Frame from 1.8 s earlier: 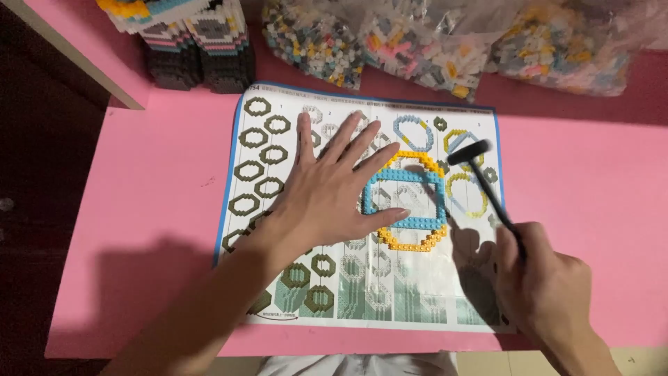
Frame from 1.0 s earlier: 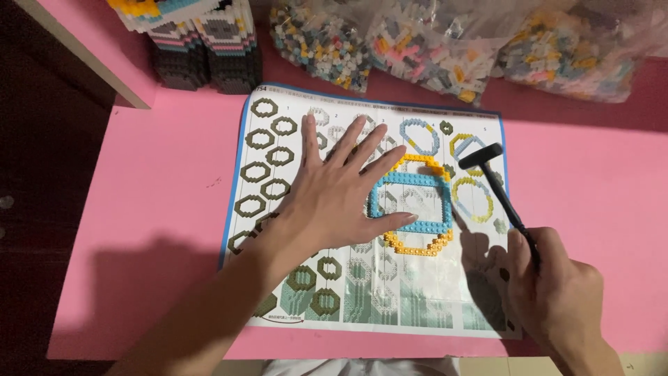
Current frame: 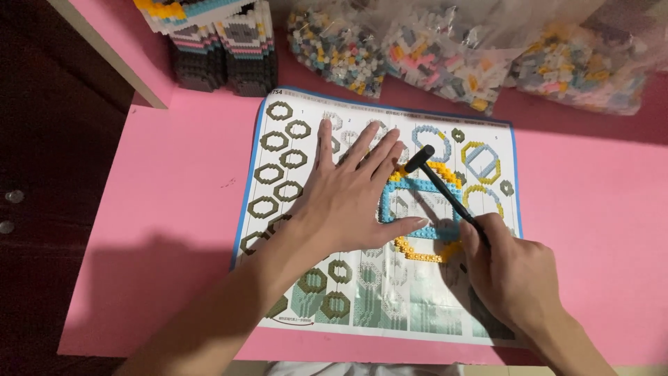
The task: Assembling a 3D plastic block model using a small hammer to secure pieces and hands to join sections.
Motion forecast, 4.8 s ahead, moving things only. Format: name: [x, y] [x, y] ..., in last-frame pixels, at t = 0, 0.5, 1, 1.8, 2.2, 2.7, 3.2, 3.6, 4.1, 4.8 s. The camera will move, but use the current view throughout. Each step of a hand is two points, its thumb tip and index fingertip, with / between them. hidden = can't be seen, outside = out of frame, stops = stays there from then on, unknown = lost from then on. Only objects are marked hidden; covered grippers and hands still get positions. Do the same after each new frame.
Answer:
small black hammer: [451, 196] [443, 204] [451, 208] [465, 210] [472, 200] [459, 165] [451, 160] [447, 164] [461, 181] [513, 177]
blue and yellow block frame: [423, 210] [421, 210] [424, 212] [427, 213] [426, 172] [420, 162] stops
left hand: [425, 224]/[402, 141] [428, 225]/[402, 140] [428, 245]/[416, 149] [422, 269]/[425, 153] [421, 217]/[396, 129] [409, 205]/[388, 127] [411, 203]/[391, 126] [411, 204]/[391, 127] [414, 214]/[394, 124] [409, 192]/[393, 125]
right hand: [466, 233]/[479, 235] [463, 245]/[473, 244] [470, 252]/[480, 252] [483, 252]/[493, 257] [489, 235]/[494, 249] [500, 146]/[517, 189] [500, 147]/[509, 185] [492, 150]/[504, 188] [510, 158]/[521, 194] [564, 162]/[576, 195]

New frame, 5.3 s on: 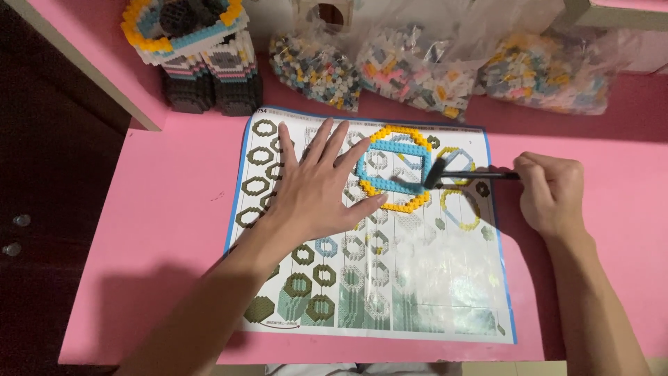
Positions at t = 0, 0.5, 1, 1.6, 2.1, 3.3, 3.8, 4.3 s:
small black hammer: [483, 175] [439, 175] [498, 169] [489, 149] [496, 150] [447, 147] [428, 167] [430, 174]
blue and yellow block frame: [395, 168] [395, 169] [394, 169] [396, 174] [397, 176] [400, 195] stops
left hand: [384, 199]/[367, 137] [385, 199]/[368, 137] [385, 199]/[368, 136] [382, 204]/[371, 142] [383, 204]/[372, 143] [373, 213]/[363, 161] stops
right hand: [530, 162]/[542, 191] [480, 157]/[492, 188] [544, 160]/[558, 186] [535, 142]/[537, 179] [550, 152]/[555, 177] [489, 138]/[500, 169] [471, 154]/[481, 181] [482, 160]/[481, 184]

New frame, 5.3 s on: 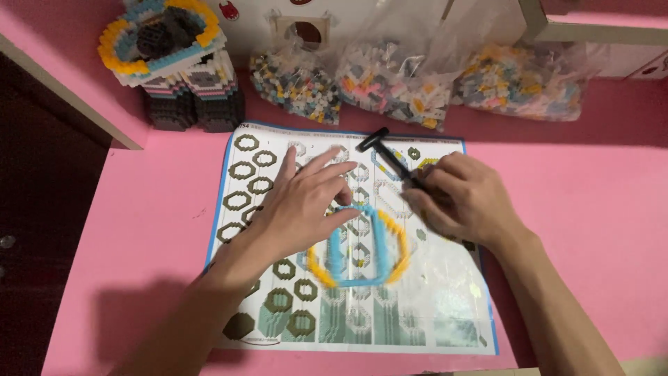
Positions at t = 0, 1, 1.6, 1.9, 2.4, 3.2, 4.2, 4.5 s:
small black hammer: [402, 172] [397, 175] [393, 179] [435, 186] [525, 176] [517, 177] stops
blue and yellow block frame: [358, 247] [397, 229] [391, 229] [389, 221] [392, 221] [348, 194] [348, 182] [358, 227]
white block bowl with yellow and blue rim: [162, 44] [162, 44] [162, 44] [162, 44] [162, 44] [162, 44] [179, 40] [198, 36]
dark gray block pieces: [160, 38] [160, 38] [160, 38] [160, 38] [160, 38] [160, 38] [160, 38] [199, 30]
left hand: [358, 215]/[343, 207] [390, 213]/[371, 197] [381, 214]/[371, 198] [379, 204]/[379, 206] [369, 188]/[384, 202] [324, 149]/[341, 159] [317, 140]/[323, 150] [360, 177]/[365, 185]
right hand: [409, 195]/[424, 190] [467, 180]/[447, 212] [407, 213]/[396, 199] [444, 202]/[440, 179] [536, 171]/[535, 146] [192, 0]/[241, 25] [207, 13]/[220, 40] [245, 7]/[258, 49]

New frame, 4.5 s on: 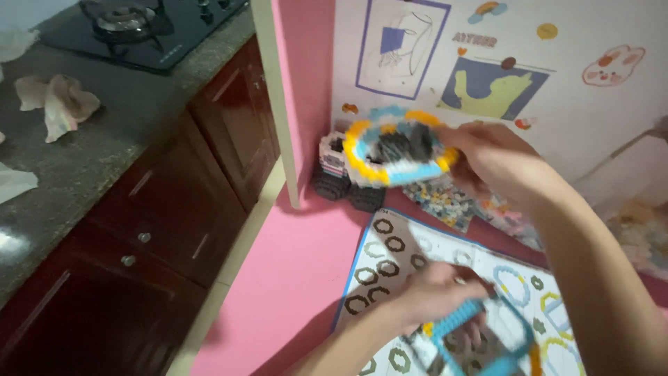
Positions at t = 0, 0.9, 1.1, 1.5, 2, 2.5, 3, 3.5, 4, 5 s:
blue and yellow block frame: [482, 339] outside outside outside outside [386, 236] [466, 274] [504, 313] [534, 278] [499, 268]
white block bowl with yellow and blue rim: [401, 148] [440, 297] [440, 297] [440, 297] [440, 297] [468, 309] [493, 326] stops
dark gray block pieces: [402, 144] [429, 300] [436, 304] [352, 238] [342, 215] stops
left hand: [496, 292]/[494, 299] outside outside outside outside [382, 181]/[390, 204] [437, 225]/[454, 251] [482, 267]/[488, 286] [494, 294]/[491, 284] [483, 277]/[453, 263]
right hand: [442, 135]/[440, 165] [413, 310]/[436, 295] [402, 284]/[419, 266] [334, 246]/[351, 229] [436, 250]/[441, 225] [469, 354]/[478, 268] outside/[545, 268] [556, 321]/[553, 333] [600, 300]/[594, 304] outside

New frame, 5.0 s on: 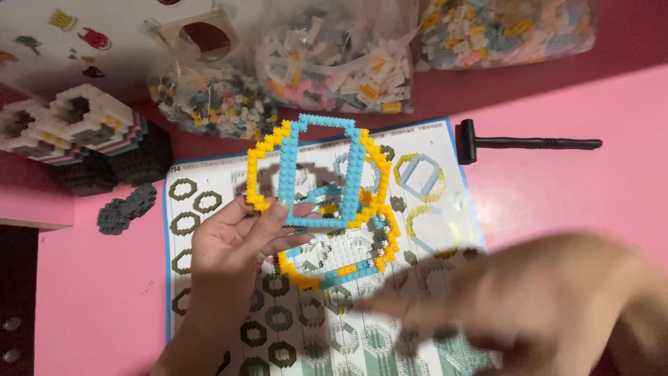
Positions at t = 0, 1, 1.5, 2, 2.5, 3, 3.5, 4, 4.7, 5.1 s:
blue and yellow block frame: [318, 173] [283, 152] [286, 154] [291, 155] [311, 174] [313, 175] [313, 177] [311, 179] [305, 182] [300, 183]
left hand: [283, 206]/[276, 193] [259, 208]/[246, 199] [269, 213]/[247, 192] [274, 216]/[280, 264] [290, 230]/[267, 226] [293, 226]/[272, 219] [291, 235]/[271, 231] [291, 237]/[270, 230] [285, 238]/[264, 232] [286, 244]/[266, 225]
right hand: outside/[354, 310] [465, 123]/[515, 62] [635, 53]/[632, 79] [612, 59]/[602, 80] [550, 80]/[540, 102] [582, 58]/[603, 96] [549, 104]/[530, 124] [506, 204]/[446, 225] [498, 204]/[434, 209] [498, 207]/[433, 210]

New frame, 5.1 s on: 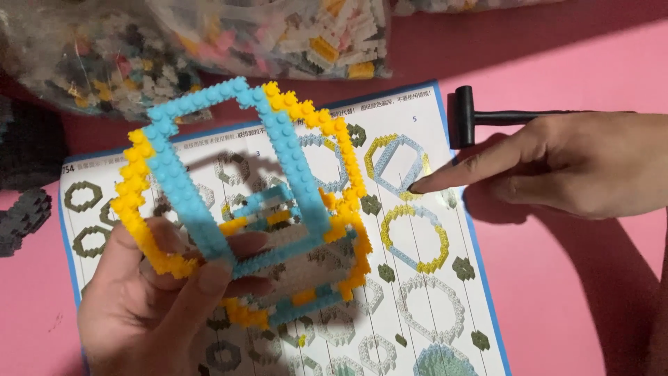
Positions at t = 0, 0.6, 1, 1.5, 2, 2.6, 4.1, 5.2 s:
blue and yellow block frame: [238, 178] [216, 190] [216, 198] [217, 194] [217, 183] [276, 194] [212, 205] [235, 205]
left hand: [220, 263]/[194, 237] [210, 237]/[182, 200] [210, 282]/[169, 253] [191, 282]/[166, 244] [220, 222]/[226, 204] [243, 282]/[251, 235] [177, 218]/[181, 175] [137, 279]/[183, 242]
right hand: [497, 195]/[416, 200] [493, 212]/[416, 219] [492, 230]/[422, 247] [490, 227]/[423, 241] [471, 221]/[430, 234] [447, 197]/[395, 175] [297, 319]/[312, 311] [333, 264]/[360, 302]

